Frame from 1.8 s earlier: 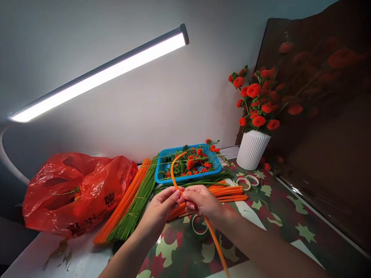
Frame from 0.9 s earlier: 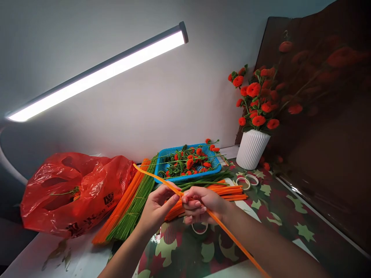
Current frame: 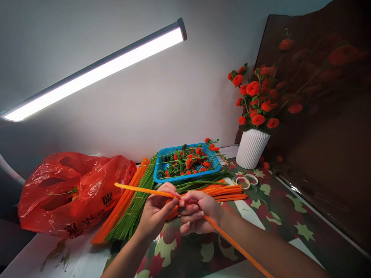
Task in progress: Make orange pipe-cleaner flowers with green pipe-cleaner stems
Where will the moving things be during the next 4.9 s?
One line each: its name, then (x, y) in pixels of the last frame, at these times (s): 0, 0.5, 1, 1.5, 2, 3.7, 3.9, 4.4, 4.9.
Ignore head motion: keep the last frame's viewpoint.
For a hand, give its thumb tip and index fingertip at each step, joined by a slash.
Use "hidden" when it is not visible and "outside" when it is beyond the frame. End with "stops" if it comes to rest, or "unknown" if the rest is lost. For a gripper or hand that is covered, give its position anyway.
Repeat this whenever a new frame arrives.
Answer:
long orange pipe cleaner: (180, 198) (179, 202) (180, 210) (178, 207) (177, 207) (175, 198) (176, 196) (177, 195) (176, 198)
left hand: (178, 199)/(179, 201) (175, 205)/(181, 203) (176, 213)/(182, 209) (176, 216)/(184, 210) (175, 215)/(179, 210) (173, 198)/(173, 202) (174, 197)/(174, 199) (171, 197)/(174, 200) (171, 199)/(173, 198)
right hand: (183, 205)/(186, 205) (184, 205)/(185, 208) (184, 211)/(185, 213) (183, 211)/(184, 214) (183, 210)/(183, 214) (183, 197)/(178, 210) (179, 196)/(175, 209) (178, 195)/(178, 206) (177, 196)/(178, 208)

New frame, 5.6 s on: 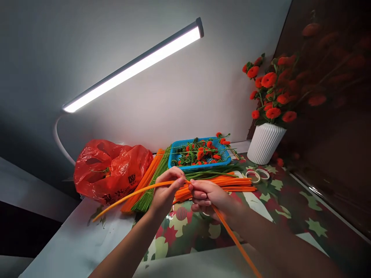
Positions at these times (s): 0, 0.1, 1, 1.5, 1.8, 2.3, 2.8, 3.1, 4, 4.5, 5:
long orange pipe cleaner: (188, 182) (190, 181) (194, 180) (195, 187) (194, 189) (194, 190) (195, 189) stops
left hand: (182, 178)/(180, 182) (172, 169)/(171, 173) (191, 179)/(192, 180) (194, 183)/(195, 188) (193, 183)/(195, 189) (193, 185)/(196, 189) (195, 183)/(196, 187) (197, 182)/(195, 189) (196, 187)/(196, 189) stops
right hand: (190, 179)/(190, 189) (191, 178)/(191, 187) (197, 183)/(197, 189) (196, 191)/(201, 200) (196, 192)/(194, 201) (196, 192)/(196, 203) (195, 191)/(199, 199) (197, 192)/(200, 198) (195, 190)/(196, 196) (194, 189)/(193, 198) (194, 190)/(194, 198)

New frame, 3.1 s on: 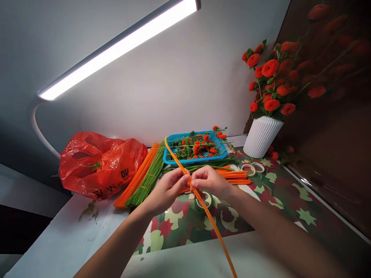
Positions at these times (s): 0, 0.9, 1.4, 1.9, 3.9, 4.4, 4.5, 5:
long orange pipe cleaner: (190, 181) (191, 180) (189, 181) (189, 181) hidden hidden hidden (245, 181)
left hand: (192, 176)/(191, 183) (191, 181)/(191, 183) (188, 180)/(189, 183) (190, 180)/(190, 184) (189, 192)/(188, 195) (188, 191)/(185, 195) (189, 189)/(186, 193) (189, 179)/(191, 180)

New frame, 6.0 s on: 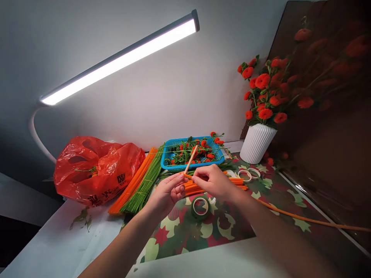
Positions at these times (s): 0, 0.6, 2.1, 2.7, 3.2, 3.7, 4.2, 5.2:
long orange pipe cleaner: (271, 208) (271, 206) (275, 188) (272, 186) (265, 191) (265, 188) (266, 188) (266, 184)
thin wooden stick: (190, 161) (191, 170) hidden (198, 159) (203, 168) (218, 214) (214, 212) (202, 172)
left hand: (185, 176)/(186, 177) (185, 180)/(187, 181) (198, 198)/(198, 196) (191, 183)/(187, 178) (191, 196)/(183, 191) (197, 226)/(189, 215) (191, 216)/(193, 214) (196, 201)/(196, 207)
right hand: (194, 178)/(199, 186) (196, 184)/(202, 189) (196, 192)/(198, 197) (193, 179)/(194, 185) (197, 194)/(195, 195) (203, 221)/(204, 220) (199, 210)/(197, 212) (197, 193)/(199, 197)

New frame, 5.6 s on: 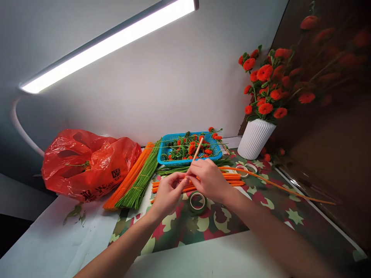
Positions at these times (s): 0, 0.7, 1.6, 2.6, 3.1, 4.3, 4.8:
long orange pipe cleaner: (258, 177) (262, 184) (246, 161) (244, 170) (237, 161) (235, 163) (234, 166)
thin wooden stick: (195, 155) (221, 200) (200, 160) (198, 160) (196, 160) hidden (197, 163)
left hand: (191, 178)/(192, 178) (197, 208)/(197, 209) (193, 182)/(192, 183) (194, 200)/(191, 202) (193, 182)/(194, 178) (193, 193)/(195, 192) (184, 177)/(191, 172)
right hand: (188, 176)/(190, 180) (202, 198)/(204, 193) (190, 179)/(194, 182) (196, 191)/(197, 191) (190, 172)/(192, 176) (195, 180)/(197, 182) (194, 171)/(194, 172)

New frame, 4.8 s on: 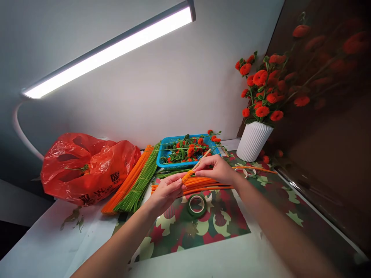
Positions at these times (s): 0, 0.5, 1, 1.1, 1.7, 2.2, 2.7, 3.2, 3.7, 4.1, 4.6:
long orange pipe cleaner: (233, 168) (233, 173) (230, 172) (228, 170) (224, 168) (226, 170) (222, 167) (225, 166) (232, 184) (229, 169) (196, 181)
thin wooden stick: (196, 166) (210, 190) (201, 178) (200, 176) (191, 164) (202, 182) (201, 184) (201, 185) (187, 164) (196, 189) (201, 192)
left hand: (183, 179)/(190, 175) (185, 198)/(189, 197) (188, 196)/(189, 198) (190, 197)/(187, 203) (186, 190)/(187, 186) (189, 185)/(180, 197) (184, 177)/(179, 191) (187, 186)/(176, 199) (176, 170)/(170, 184) (188, 186)/(175, 198) (189, 190)/(175, 201)
right hand: (194, 174)/(193, 174) (200, 196)/(200, 193) (195, 185)/(195, 189) (193, 182)/(194, 185) (187, 179)/(187, 181) (191, 189)/(193, 188) (187, 183)/(190, 186) (192, 182)/(196, 185) (186, 182)/(179, 183) (193, 182)/(196, 186) (194, 182)/(197, 184)

